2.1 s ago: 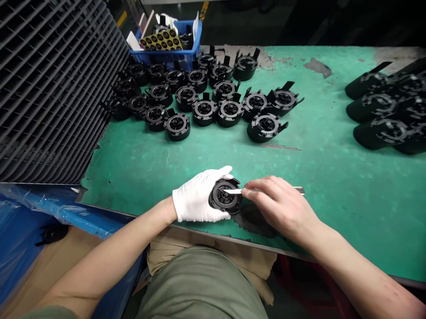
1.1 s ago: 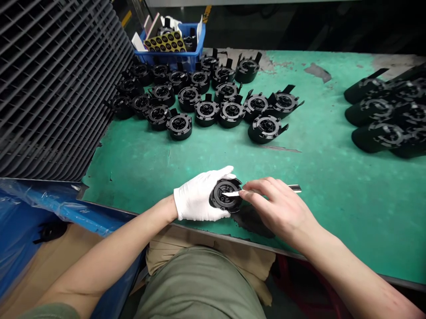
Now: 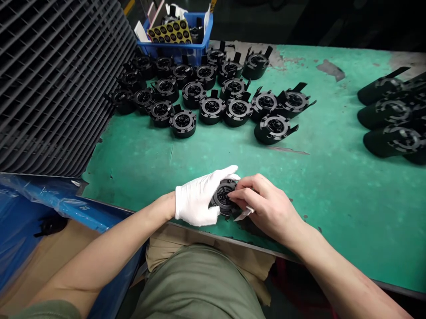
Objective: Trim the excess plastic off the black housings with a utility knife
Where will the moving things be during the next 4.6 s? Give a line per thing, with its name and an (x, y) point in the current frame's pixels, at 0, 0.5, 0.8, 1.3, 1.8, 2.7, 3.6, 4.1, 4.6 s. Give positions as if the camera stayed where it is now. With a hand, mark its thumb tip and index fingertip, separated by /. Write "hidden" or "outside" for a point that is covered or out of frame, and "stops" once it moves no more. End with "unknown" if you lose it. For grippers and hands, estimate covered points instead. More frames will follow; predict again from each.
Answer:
black round plastic housing: (226, 196) (226, 196) (226, 196) (226, 196) (226, 195) (244, 189) (244, 205) stops
slim metal utility knife: (250, 210) (253, 216) (252, 215) (252, 216) (248, 206) (292, 202) (273, 209) (274, 210) (274, 213)
left hand: (217, 210)/(237, 167) (215, 209)/(239, 170) (215, 209)/(240, 172) (214, 209)/(240, 172) (216, 209)/(237, 169) (248, 214)/(249, 164) (244, 234)/(255, 185) (244, 231)/(255, 186) (243, 223)/(254, 189)
right hand: (243, 194)/(234, 196) (243, 194)/(233, 196) (244, 195)/(233, 196) (245, 195)/(232, 197) (233, 195)/(234, 196) (285, 203)/(284, 190) (275, 215)/(270, 207) (280, 218)/(269, 209) (282, 223)/(267, 211)

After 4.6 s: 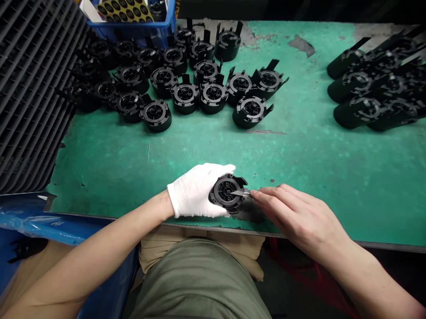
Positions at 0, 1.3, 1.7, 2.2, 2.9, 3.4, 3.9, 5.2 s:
left hand: (228, 211)/(236, 175) (223, 215)/(238, 179) (225, 213)/(238, 180) (229, 218)/(216, 183) (225, 213)/(223, 191) (226, 212)/(228, 190) (234, 212)/(224, 186) (227, 220)/(237, 176)
right hand: (265, 204)/(250, 195) (265, 210)/(251, 199) (267, 210)/(253, 200) (261, 204)/(255, 196) (261, 201)/(251, 191) (268, 203)/(251, 193) (268, 202)/(260, 193) (266, 195)/(251, 190)

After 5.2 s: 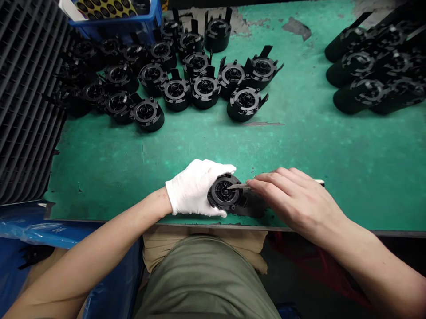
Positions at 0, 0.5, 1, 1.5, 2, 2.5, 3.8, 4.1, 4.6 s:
slim metal utility knife: (261, 185) (261, 189) (260, 187) (261, 187) (261, 189) (262, 190) (260, 187) (260, 190) (259, 195)
left hand: (226, 216)/(234, 171) (227, 214)/(234, 177) (225, 213)/(234, 174) (226, 214)/(233, 179) (226, 214)/(232, 181) (226, 214)/(232, 180) (231, 212)/(227, 184) (232, 209)/(226, 183) (231, 207)/(229, 180)
right hand: (264, 190)/(249, 185) (267, 194)/(252, 186) (260, 192)/(251, 185) (264, 191)/(251, 184) (266, 195)/(250, 186) (269, 195)/(250, 186) (265, 192)/(250, 184) (266, 194)/(251, 185) (268, 201)/(252, 188)

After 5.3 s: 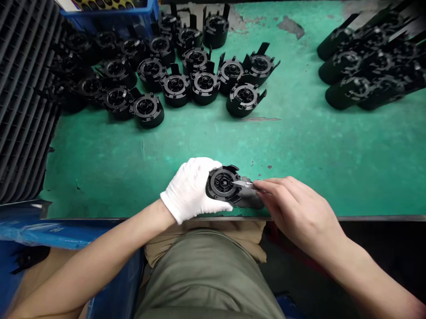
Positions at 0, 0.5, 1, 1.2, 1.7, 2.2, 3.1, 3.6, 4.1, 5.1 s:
black round plastic housing: (223, 183) (225, 183) (218, 175) (221, 177) stops
slim metal utility knife: (260, 187) (254, 191) (267, 185) (268, 177) (262, 171) (259, 159) (255, 163) (255, 161) (256, 165) (257, 169)
left hand: (229, 209)/(221, 168) (227, 202)/(231, 174) (220, 196)/(220, 154) (231, 200)/(215, 154) (227, 189)/(212, 147) (227, 201)/(224, 152) (233, 209)/(239, 146) stops
right hand: (265, 194)/(257, 185) (259, 200)/(246, 189) (263, 190)/(261, 180) (264, 183)/(260, 172) (262, 177)/(254, 165) (259, 165)/(247, 158) (246, 169)/(240, 166) (248, 165)/(242, 167) (248, 170)/(243, 167) (253, 169)/(245, 171)

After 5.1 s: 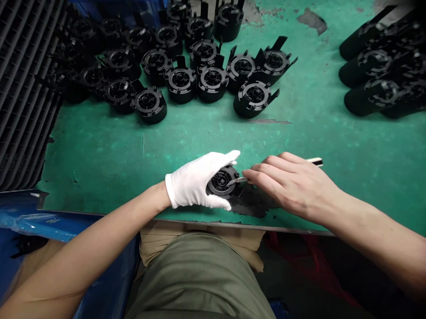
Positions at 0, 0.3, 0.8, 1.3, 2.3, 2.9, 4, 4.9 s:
slim metal utility knife: (262, 175) (262, 174) (262, 176) (263, 182) (263, 155) (255, 183) (257, 187) (261, 184)
right hand: (258, 175)/(248, 176) (259, 175)/(248, 177) (258, 178)/(249, 177) (258, 183)/(250, 180) (253, 167)/(242, 175) (254, 185)/(248, 179) (260, 186)/(249, 183) (263, 183)/(250, 185)

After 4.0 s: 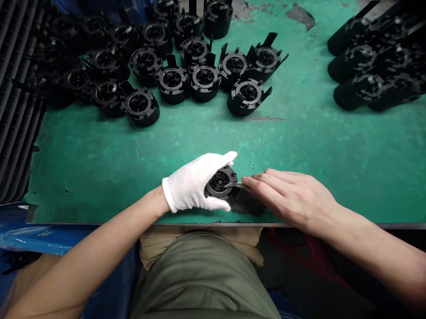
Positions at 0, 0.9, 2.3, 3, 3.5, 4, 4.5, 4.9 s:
black round plastic housing: (220, 182) (222, 183) (215, 194) (222, 177) stops
slim metal utility knife: (254, 186) (258, 183) (240, 220) (255, 181) (258, 179) (257, 179) (260, 179) (261, 182)
left hand: (231, 216)/(241, 152) (231, 214)/(242, 154) (219, 219)/(228, 181) (242, 203)/(226, 159) (245, 202)/(227, 161) (244, 201)/(226, 162) (245, 202)/(226, 163) (243, 203)/(226, 159)
right hand: (257, 185)/(246, 183) (260, 181)/(247, 184) (243, 219)/(233, 205) (250, 181)/(244, 176) (256, 180)/(243, 174) (256, 180)/(245, 173) (266, 179)/(244, 174) (268, 184)/(248, 175)

